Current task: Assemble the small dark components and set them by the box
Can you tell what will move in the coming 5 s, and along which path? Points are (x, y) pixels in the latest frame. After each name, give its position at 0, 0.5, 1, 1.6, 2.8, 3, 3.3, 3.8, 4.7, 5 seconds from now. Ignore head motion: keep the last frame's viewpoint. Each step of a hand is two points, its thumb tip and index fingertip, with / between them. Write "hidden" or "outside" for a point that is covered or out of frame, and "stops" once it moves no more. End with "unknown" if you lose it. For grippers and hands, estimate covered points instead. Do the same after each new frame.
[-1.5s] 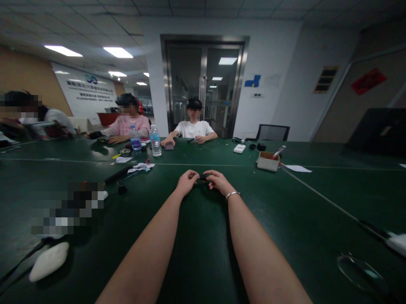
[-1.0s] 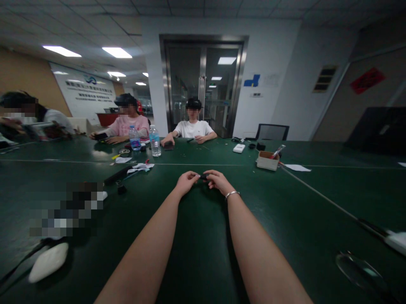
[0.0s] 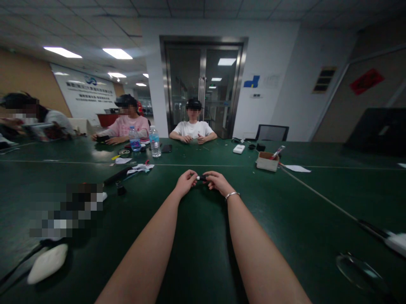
small black clip-like component: (202, 178) (203, 178) (204, 178) (203, 178) (203, 179) (203, 178) (202, 178) (200, 181) (209, 178) (226, 180)
left hand: (198, 175)/(197, 175) (199, 177)/(198, 175) (200, 178)/(199, 176) (199, 176)/(199, 176) (200, 178)/(198, 176) (200, 177)/(199, 177) (198, 174)/(197, 179) (198, 174)/(194, 185) (194, 172)/(195, 175) (194, 174)/(195, 174)
right hand: (206, 178)/(204, 175) (207, 178)/(204, 175) (207, 177)/(204, 175) (207, 177)/(204, 174) (207, 178)/(204, 175) (207, 177)/(204, 175) (206, 178)/(203, 175) (200, 186)/(203, 180) (205, 183)/(208, 179) unknown

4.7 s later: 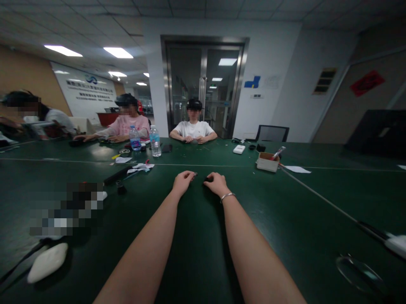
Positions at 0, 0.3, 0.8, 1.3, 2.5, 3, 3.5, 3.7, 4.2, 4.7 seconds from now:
small black clip-like component: (209, 178) (227, 181) (270, 187) stops
small black clip-like component: (122, 190) (122, 190) (122, 190) (122, 190) (206, 180) (199, 179) (202, 181) (200, 179) (200, 180) (203, 180)
tiny metal piece: (194, 175) (195, 174) (203, 167) (221, 169) (271, 180) stops
left hand: (194, 173)/(195, 175) (194, 174)/(195, 174) (202, 169)/(201, 164) (181, 165)/(179, 162) (211, 181)/(212, 174) (205, 179)/(203, 175) (201, 177)/(201, 177) (199, 178)/(197, 175) (197, 175)/(195, 183) (199, 175)/(198, 183)

